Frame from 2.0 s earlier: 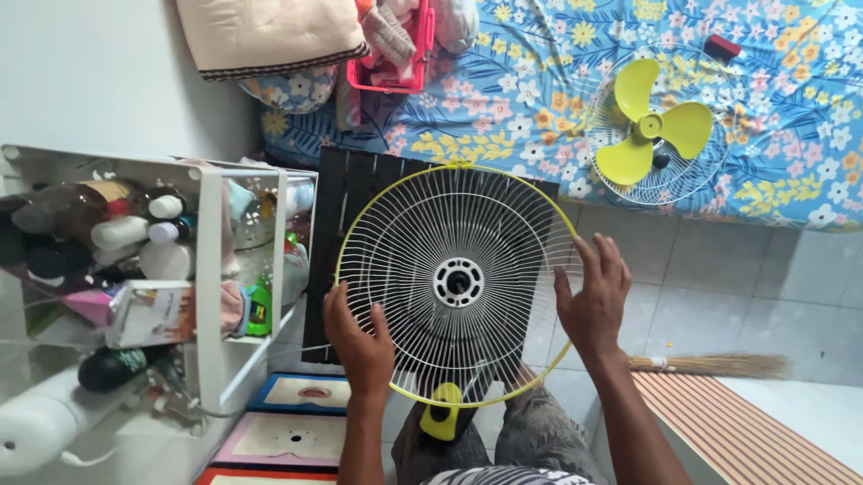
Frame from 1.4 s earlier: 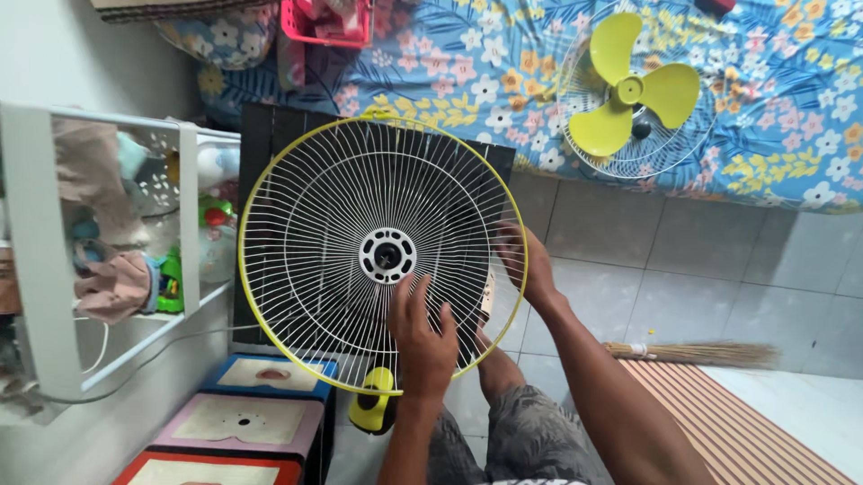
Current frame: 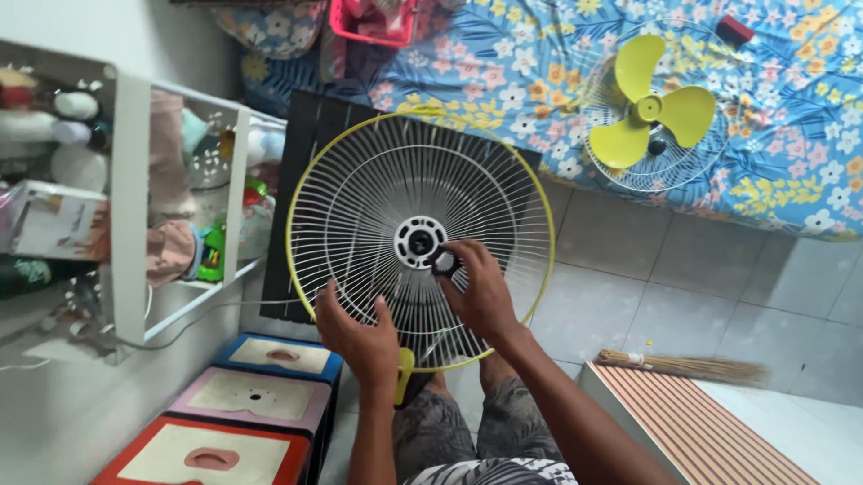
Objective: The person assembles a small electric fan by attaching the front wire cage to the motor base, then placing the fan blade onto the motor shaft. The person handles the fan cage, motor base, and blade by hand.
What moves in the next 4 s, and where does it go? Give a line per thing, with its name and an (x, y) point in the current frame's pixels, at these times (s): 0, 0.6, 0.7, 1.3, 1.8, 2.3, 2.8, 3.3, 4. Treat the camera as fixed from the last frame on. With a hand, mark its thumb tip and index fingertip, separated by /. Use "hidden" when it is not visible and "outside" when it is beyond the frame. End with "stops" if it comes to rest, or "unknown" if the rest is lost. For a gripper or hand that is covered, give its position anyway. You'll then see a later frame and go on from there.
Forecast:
black plastic lock nut: (446, 261) (444, 248) (443, 248) (429, 249) (410, 248) stops
left hand: (384, 300)/(336, 280) (325, 315)/(297, 298) (323, 317)/(301, 299) (317, 314)/(300, 292) stops
right hand: (442, 279)/(452, 243) (434, 264)/(451, 235) (434, 263)/(452, 233) (415, 268)/(431, 236) (405, 263)/(417, 233) (394, 265)/(427, 236) (394, 258)/(425, 239) (400, 261)/(413, 228) (411, 272)/(432, 253)

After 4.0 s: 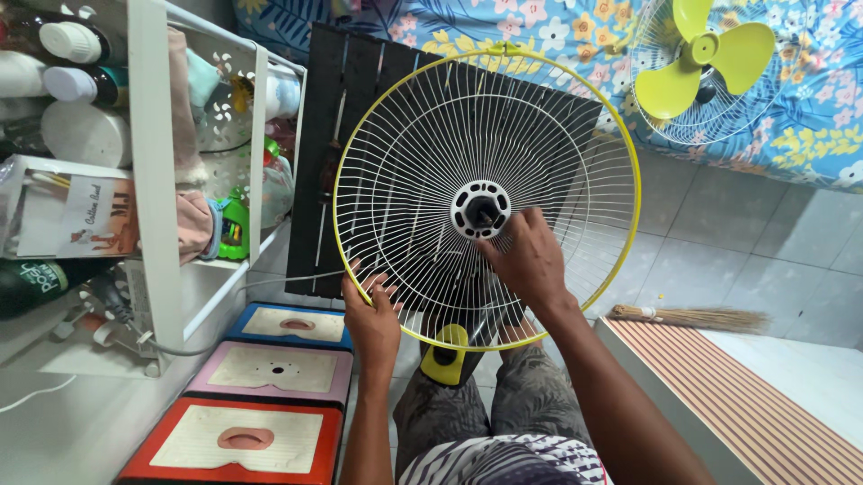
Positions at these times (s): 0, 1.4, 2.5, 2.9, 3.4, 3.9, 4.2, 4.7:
right hand: (481, 244)/(505, 223) (480, 242)/(497, 205) (479, 248)/(502, 219) (482, 250)/(499, 232) (490, 244)/(503, 213) (464, 217)/(500, 204) (465, 229)/(493, 188) (459, 218)/(500, 208)

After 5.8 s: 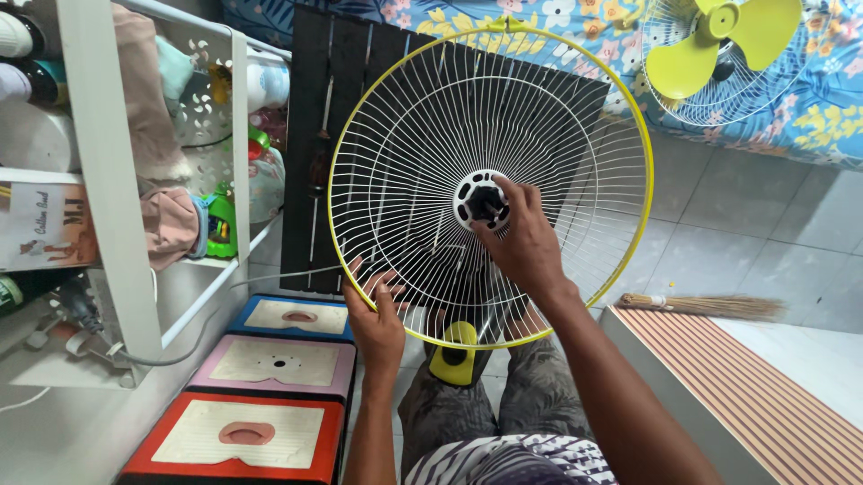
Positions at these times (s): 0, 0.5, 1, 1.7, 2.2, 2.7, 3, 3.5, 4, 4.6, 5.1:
right hand: (475, 225)/(502, 186) (468, 224)/(503, 201) (481, 232)/(487, 190) (465, 220)/(501, 200) (469, 226)/(490, 193) (462, 219)/(498, 204) (467, 226)/(492, 188) stops

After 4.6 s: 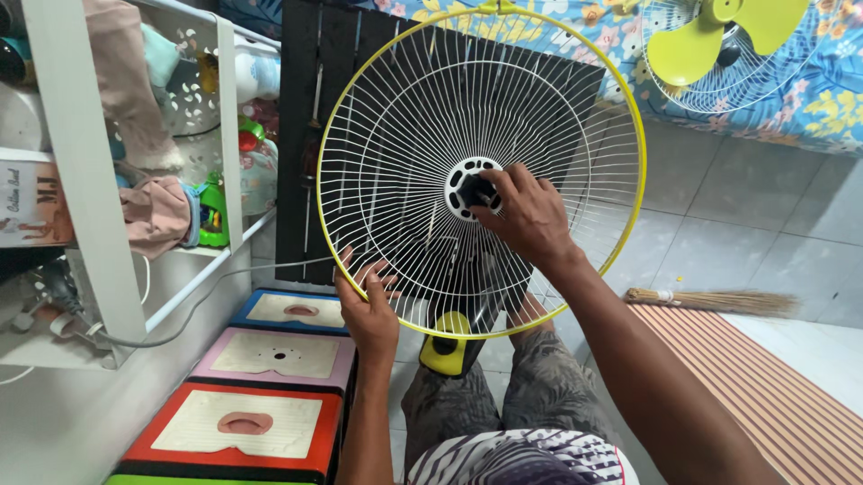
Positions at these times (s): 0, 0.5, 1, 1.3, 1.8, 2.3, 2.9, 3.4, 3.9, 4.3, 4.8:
left hand: (370, 273)/(348, 247) (372, 272)/(350, 247) (372, 271)/(351, 244) (380, 270)/(349, 243) (385, 269)/(348, 241) (378, 275)/(352, 242) (386, 267)/(351, 238) (391, 272)/(347, 249) (390, 274)/(346, 254) (388, 278)/(361, 254) (398, 281)/(368, 258)
right hand: (473, 210)/(487, 175) (472, 215)/(491, 176) (471, 208)/(496, 177) (486, 227)/(499, 184) (505, 248)/(518, 201) (597, 248)/(641, 221) (604, 231)/(613, 211) (595, 226)/(653, 197) (593, 219)/(664, 189) (601, 218)/(644, 192) (606, 216)/(655, 192)

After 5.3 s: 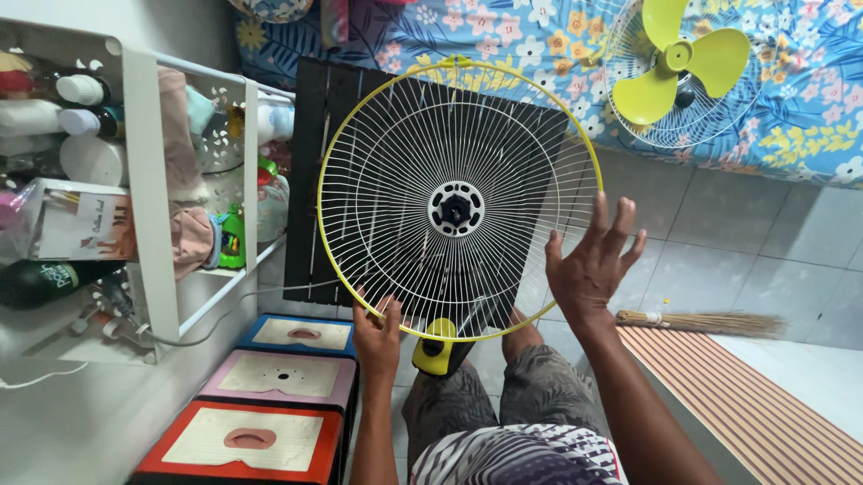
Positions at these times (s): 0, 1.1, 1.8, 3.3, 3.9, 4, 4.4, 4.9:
white wire fan cage with yellow rim: (458, 203) (463, 154) stops
yellow three-blade fan propeller: (677, 57) (677, 57) (677, 57) (668, 82) (741, 80) (779, 71) outside outside
small black blade cap: (684, 98) (684, 98) (684, 98) (679, 117) (766, 130) (798, 135) outside hidden
left hand: (395, 304)/(361, 287) (591, 276)/(580, 220) (753, 188)/(742, 157) (665, 104)/(662, 65) (744, 101)/(726, 58) (779, 99)/(763, 47) outside (805, 274)/(802, 240)
right hand: (554, 236)/(603, 197) (571, 248)/(606, 206) (769, 187)/(800, 160) (669, 127)/(684, 113) (753, 137)/(764, 124) (786, 143)/(793, 125) outside (844, 307)/outside

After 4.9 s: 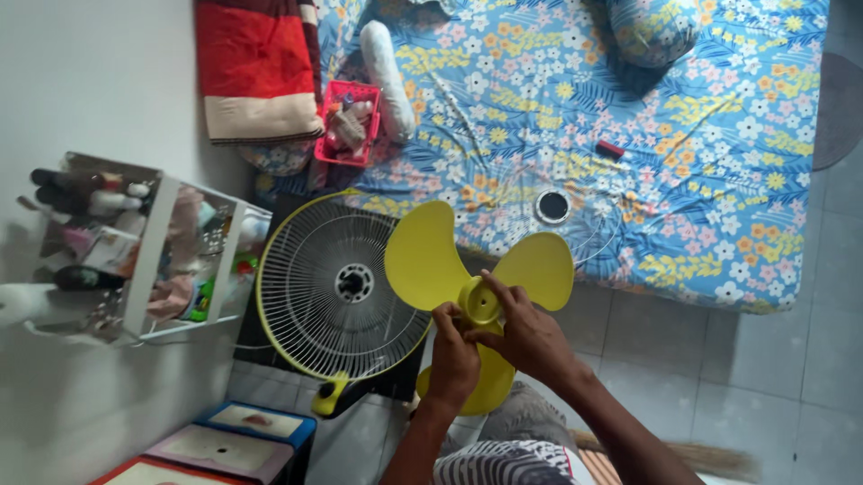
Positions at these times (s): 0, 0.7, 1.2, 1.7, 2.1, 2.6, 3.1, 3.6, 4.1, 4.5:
white wire fan cage with yellow rim: (347, 286) (347, 286) (347, 286) (347, 286) (389, 279) (384, 281) (393, 270) (398, 275) (417, 307) (433, 327)
black and yellow fan motor base: (333, 385) (333, 385) (333, 385) (333, 385) (357, 366) (351, 359) (356, 355) (340, 237) (321, 257) (317, 282)
black plastic lock nut: (352, 283) (352, 283) (352, 283) (352, 283) (352, 283) (362, 268) (373, 253) (373, 258) hidden hidden
yellow three-blade fan propeller: (483, 302) (422, 323) (406, 296) (383, 271) (374, 268) (368, 267) (385, 265) (419, 302) (464, 347) (487, 349)
small black blade cap: hidden hidden (429, 317) (399, 292) (389, 284) (380, 288) (399, 286) hidden hidden hidden
left hand: (472, 328)/(461, 308) (297, 387)/(297, 377) (287, 375)/(283, 369) (343, 333)/(352, 323) (381, 328)/(390, 324) (397, 301)/(409, 300) (390, 308)/(405, 310) (370, 283)/(391, 283) (338, 274)/(350, 262) (334, 297)/(337, 266)
right hand: (471, 339)/(485, 272) (414, 351)/(430, 293) (400, 322)/(414, 270) (381, 296)/(397, 252) (373, 289)/(389, 249) (365, 290)/(382, 252) (379, 288)/(405, 253) (411, 332)/(420, 313) (460, 380)/(492, 334) (465, 374)/(496, 329)

